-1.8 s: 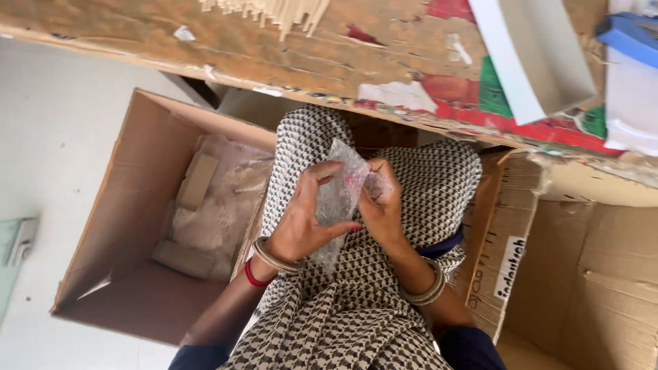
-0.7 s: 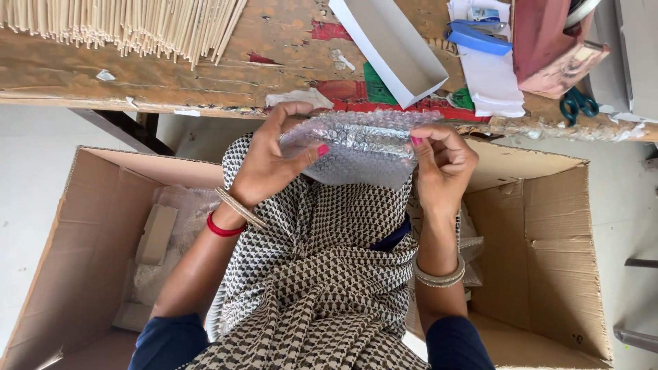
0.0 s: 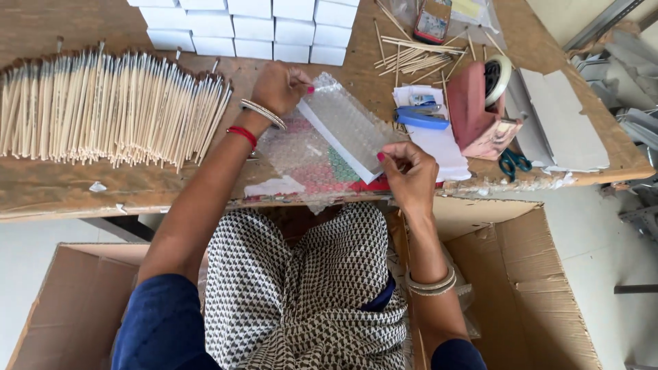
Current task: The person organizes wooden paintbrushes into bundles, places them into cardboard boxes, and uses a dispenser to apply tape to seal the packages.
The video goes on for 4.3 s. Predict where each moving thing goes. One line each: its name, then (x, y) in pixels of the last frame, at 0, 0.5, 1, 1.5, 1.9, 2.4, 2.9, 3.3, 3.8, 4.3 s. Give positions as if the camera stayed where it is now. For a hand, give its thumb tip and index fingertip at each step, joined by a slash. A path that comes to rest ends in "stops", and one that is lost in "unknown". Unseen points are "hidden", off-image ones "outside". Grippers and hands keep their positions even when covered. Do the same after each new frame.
clear bubble wrap sheet: (327, 144) (333, 170) (326, 176) (329, 120) (313, 144) (303, 156) stops
open white cardboard box: (344, 128) (338, 150) (340, 148) (328, 108) (307, 132) (303, 142) stops
white paper sheet: (437, 144) (437, 144) (437, 144) (437, 144) (437, 144) (437, 144) (431, 146) (448, 149) (446, 137) (311, 121)
left hand: (308, 89)/(311, 86) (290, 141)/(288, 137) (297, 128)/(298, 131) (292, 132)/(289, 126) (260, 164)/(275, 136) (290, 196)/(295, 188) (307, 183)/(312, 174) (451, 177)/(448, 157) (421, 151)/(415, 106) (253, 122)/(270, 117)
right hand: (386, 156)/(388, 148) (388, 152)/(379, 143) (386, 151)/(376, 155) (369, 142)/(363, 132) (368, 160)/(344, 124) outside (439, 143)/(434, 142) (453, 131)/(449, 129) (482, 99)/(473, 102) (365, 124)/(359, 121)

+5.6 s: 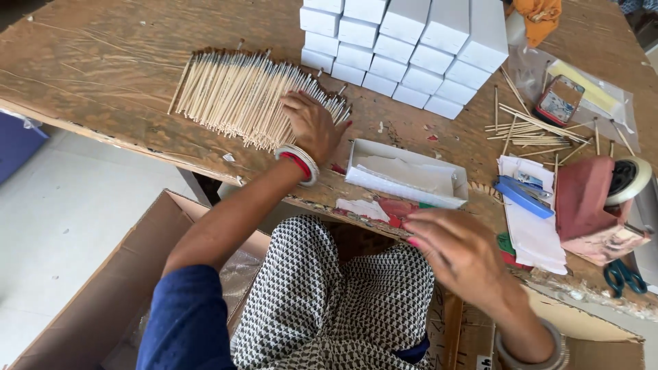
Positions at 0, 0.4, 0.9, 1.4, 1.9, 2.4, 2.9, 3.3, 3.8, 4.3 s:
bundle of wooden paintbrushes: (314, 118) (307, 82) (315, 124) (391, 307) (375, 356) (376, 333) (383, 317) stops
bundle of wooden paintbrushes: hidden hidden hidden hidden hidden (350, 313) (341, 298) (347, 302) (334, 296) (336, 290)
left hand: (342, 117)/(298, 85) (311, 89)/(303, 65) (329, 150)/(335, 134) outside/(380, 328) (398, 341)/(433, 315) (357, 315)/(365, 312) (347, 278)/(358, 282) (347, 277)/(352, 286) (342, 267)/(352, 285) (350, 269)/(355, 284)
right hand: (412, 236)/(408, 226) (403, 300)/(400, 285) (423, 295)/(417, 285) (370, 325)/(367, 304) (355, 357)/(361, 330) (350, 350)/(352, 332) (358, 329)/(359, 311) stops

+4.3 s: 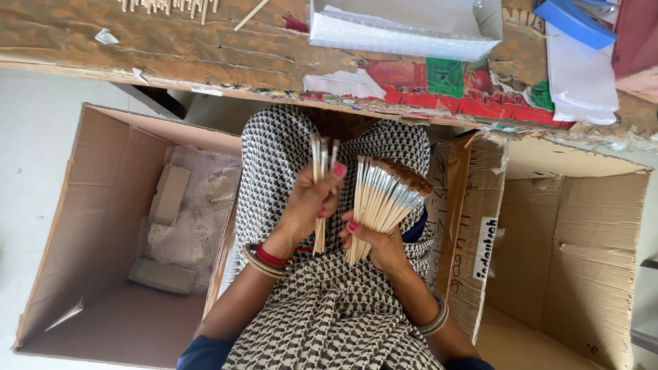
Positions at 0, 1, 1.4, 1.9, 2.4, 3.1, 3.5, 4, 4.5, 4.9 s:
bundle of wooden paintbrushes: (381, 206) (389, 204) (390, 203) (393, 202) (394, 200) (394, 199) (392, 201) (392, 198) (395, 202) (401, 201)
bundle of wooden paintbrushes: (322, 192) (333, 188) (332, 186) (329, 185) (319, 184) (337, 189) (340, 193) (340, 189) (341, 192) (344, 195)
left hand: (335, 167)/(344, 183) (356, 180)/(360, 188) (358, 180)/(360, 182) (351, 172)/(354, 182) (342, 160)/(332, 158) (360, 170)/(355, 164) (365, 174)/(360, 168) (365, 173)/(362, 166) stops
right hand: (354, 224)/(351, 212) (357, 222)/(353, 210) (360, 222)/(358, 208) (363, 219)/(360, 211) (363, 215)/(359, 204) (364, 217)/(366, 200) (364, 214)/(360, 204) (363, 216)/(358, 207) (370, 213)/(364, 206) (371, 213)/(365, 201)

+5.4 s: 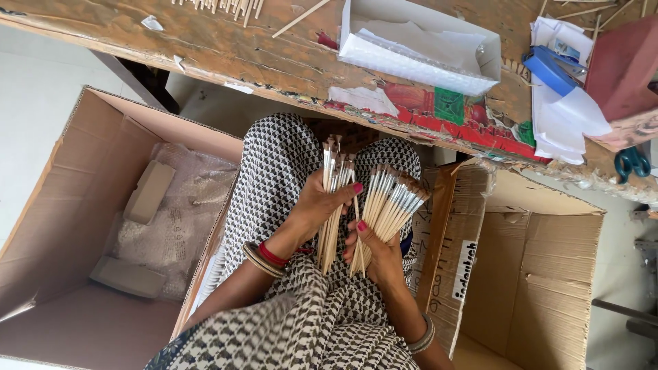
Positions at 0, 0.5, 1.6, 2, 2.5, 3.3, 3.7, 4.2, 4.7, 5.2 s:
bundle of wooden paintbrushes: (387, 214) (388, 218) (387, 224) (389, 225) (384, 219) (390, 210) (488, 198) outside (380, 195) (370, 207)
bundle of wooden paintbrushes: (333, 202) (334, 205) (338, 216) (324, 208) (329, 195) (328, 185) (298, 186) (289, 180) (299, 192) (305, 189)
left hand: (360, 189)/(358, 178) (358, 188)/(352, 176) (365, 202)/(362, 185) (346, 220)/(344, 206) (359, 195)/(352, 199) (356, 187)/(353, 178) (327, 183)/(319, 170) (312, 177)/(300, 158) (322, 183)/(316, 172) (329, 188)/(306, 174)
right hand: (362, 226)/(354, 221) (363, 229)/(349, 230) (361, 237)/(352, 229) (360, 242)/(355, 231) (366, 232)/(353, 233) (366, 225)/(350, 220) (451, 194)/(446, 188) outside (375, 214)/(363, 213) (351, 232)/(340, 232)

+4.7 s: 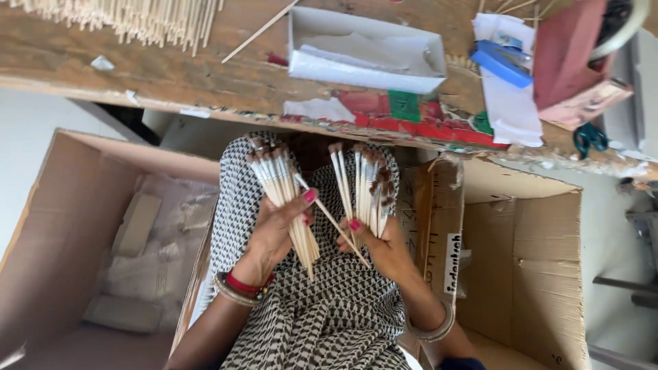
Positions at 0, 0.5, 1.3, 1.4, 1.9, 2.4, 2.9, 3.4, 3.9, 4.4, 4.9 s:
bundle of wooden paintbrushes: (365, 197) (358, 210) (357, 211) (357, 210) (366, 212) outside outside outside outside hidden hidden
bundle of wooden paintbrushes: (286, 203) (292, 200) (304, 200) (308, 202) (305, 202) (280, 236) outside outside (379, 2) (370, 28) (370, 28)
single wooden paintbrush: (261, 31) (261, 31) (261, 31) (261, 31) (261, 31) (261, 31) (261, 31) (261, 31) (278, 11) outside hidden
left hand: (308, 192)/(302, 182) (316, 196)/(293, 185) (327, 191)/(310, 184) (334, 195)/(324, 190) (329, 197)/(324, 191) (306, 233)/(291, 222) (229, 11)/outside (392, 49)/outside (335, 31)/(332, 29) (272, 8)/outside outside
right hand: (363, 216)/(352, 217) (343, 236)/(334, 238) (343, 232)/(333, 240) (344, 233)/(333, 239) (350, 227)/(336, 235) outside outside outside (365, 47)/(375, 19) (372, 75)/(367, 72) (402, 106)/(397, 106)

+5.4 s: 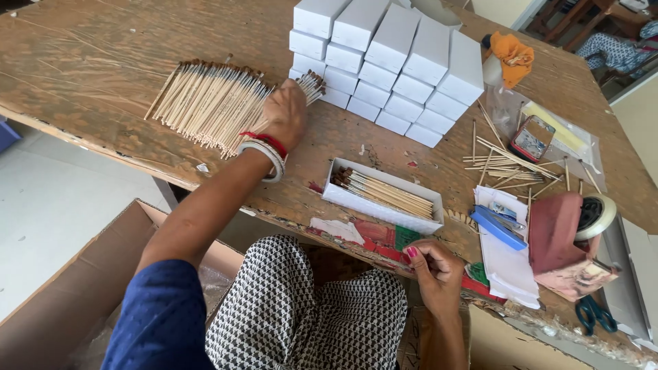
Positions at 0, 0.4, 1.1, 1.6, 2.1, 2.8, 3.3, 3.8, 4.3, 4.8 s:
bundle of wooden paintbrushes: (296, 100) (287, 114) (379, 330) outside outside outside outside outside outside outside
left hand: (291, 101)/(280, 88) (302, 141)/(305, 125) outside/(359, 327) outside/(373, 369) (303, 314)/(323, 336) (344, 341)/(356, 327) (347, 346)/(342, 335) (349, 327)/(350, 319) (353, 299)/(366, 282) (428, 286)/(434, 273)
right hand: (412, 250)/(409, 250) (409, 250)/(406, 252) (358, 333)/(358, 319) outside outside outside outside outside outside outside

